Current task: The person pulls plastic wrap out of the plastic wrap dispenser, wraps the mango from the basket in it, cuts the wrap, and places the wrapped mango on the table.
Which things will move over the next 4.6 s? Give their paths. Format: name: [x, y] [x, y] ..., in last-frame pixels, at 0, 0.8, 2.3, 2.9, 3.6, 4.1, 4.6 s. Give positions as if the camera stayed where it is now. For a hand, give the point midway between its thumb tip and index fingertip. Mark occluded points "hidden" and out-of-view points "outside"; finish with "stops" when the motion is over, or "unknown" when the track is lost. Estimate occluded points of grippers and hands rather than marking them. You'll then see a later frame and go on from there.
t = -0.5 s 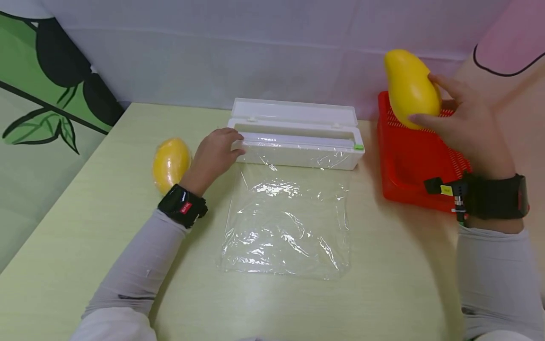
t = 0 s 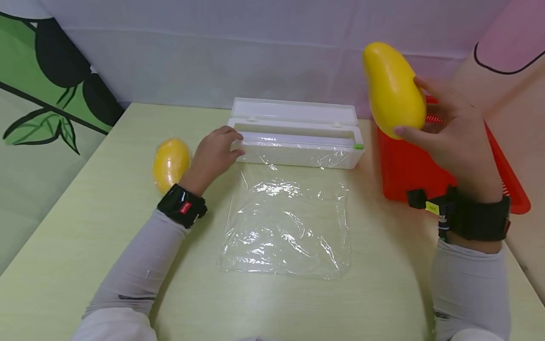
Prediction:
yellow mango: [394, 92] [322, 155] [228, 274] [234, 270] [269, 252] [278, 244] [283, 242]
left hand: [236, 146] [232, 150] [238, 264] [229, 259] [254, 241] [262, 236] [267, 234]
right hand: [396, 106] [335, 172] [290, 244] [291, 246] [296, 248] [319, 267] [324, 278]

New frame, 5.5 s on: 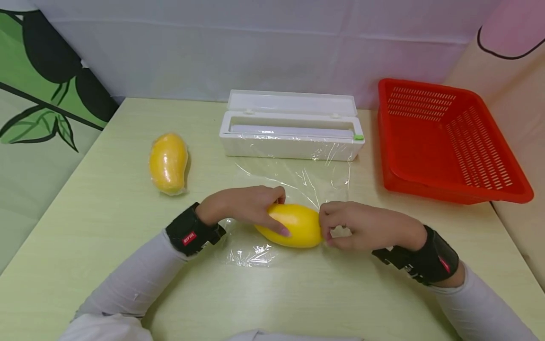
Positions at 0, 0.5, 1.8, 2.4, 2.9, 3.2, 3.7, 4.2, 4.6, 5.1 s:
yellow mango: [290, 225] [292, 226] [302, 213] [299, 211] [296, 206] [297, 204] [295, 197] [292, 191] [291, 187] [293, 179]
clear plastic wrap sheet: [290, 207] [290, 205] [299, 196] [297, 194] [296, 191] [297, 189] [295, 185] [292, 182] [291, 178] [293, 171]
left hand: [277, 220] [278, 220] [276, 218] [279, 203] [280, 194] [281, 190] [279, 177] [278, 168] [276, 162] [273, 152]
right hand: [320, 244] [310, 223] [312, 199] [313, 197] [322, 189] [333, 177] [302, 199] [298, 192] [297, 185] [298, 180]

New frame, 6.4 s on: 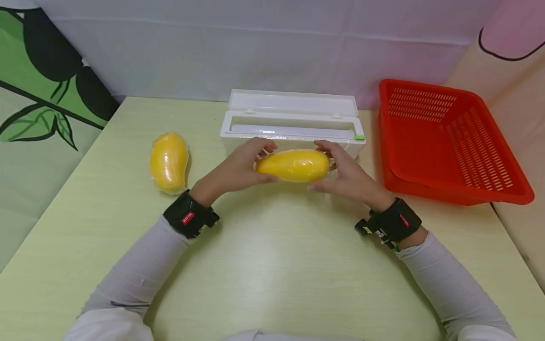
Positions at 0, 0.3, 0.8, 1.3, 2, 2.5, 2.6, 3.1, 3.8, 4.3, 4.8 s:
yellow mango: [294, 166] [293, 161] [291, 157] stops
left hand: [270, 165] [270, 161] [265, 162] [263, 157] [263, 156] [262, 158] [261, 159] stops

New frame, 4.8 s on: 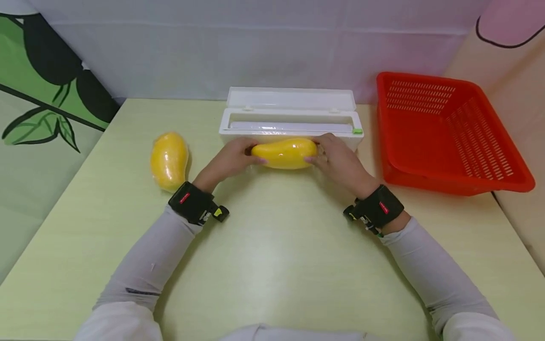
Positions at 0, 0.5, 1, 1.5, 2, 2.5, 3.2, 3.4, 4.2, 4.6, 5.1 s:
yellow mango: [285, 152] [284, 154] [284, 153] [284, 155] [278, 171] stops
clear plastic wrap sheet: [285, 150] [283, 151] [283, 150] [283, 150] [268, 162] stops
green slide cutter: [358, 131] [358, 131] [358, 131] [358, 131] hidden hidden [356, 133] [356, 133] [352, 133] [349, 134] [346, 134]
left hand: [258, 158] [258, 157] [255, 154] [256, 155] [245, 139] [228, 131] stops
right hand: [299, 152] [296, 152] [298, 150] [301, 153] [305, 143] [333, 121] [348, 135] [348, 136] [343, 136] [341, 137] [337, 134]

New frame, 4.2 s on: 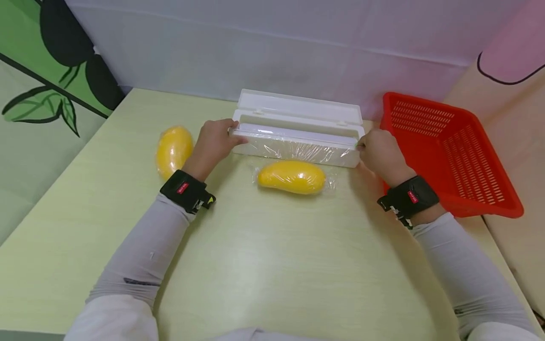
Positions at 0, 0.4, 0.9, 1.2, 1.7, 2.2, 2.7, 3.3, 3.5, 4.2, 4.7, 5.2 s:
green slide cutter: [359, 146] [357, 146] [354, 146] [349, 145] [340, 143] [337, 143] [333, 142] [322, 142] [299, 142] [292, 141] [289, 140] [287, 139]
right hand: [350, 147] [349, 148] [345, 145] [340, 145] [333, 143] [329, 142] [326, 141] [314, 142] [291, 142] [286, 141] [282, 140] [280, 140]

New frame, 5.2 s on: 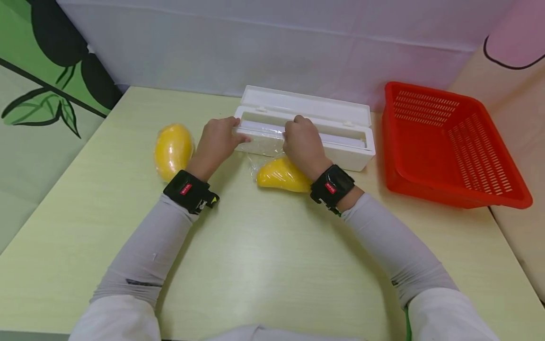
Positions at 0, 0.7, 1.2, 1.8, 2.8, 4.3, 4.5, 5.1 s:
green slide cutter: [286, 134] [281, 133] [263, 131] [255, 131] [249, 129] [236, 125] [236, 125] hidden
right hand: [279, 135] [274, 134] [254, 132] [247, 134] [241, 132] [236, 137] [251, 149] [301, 139]

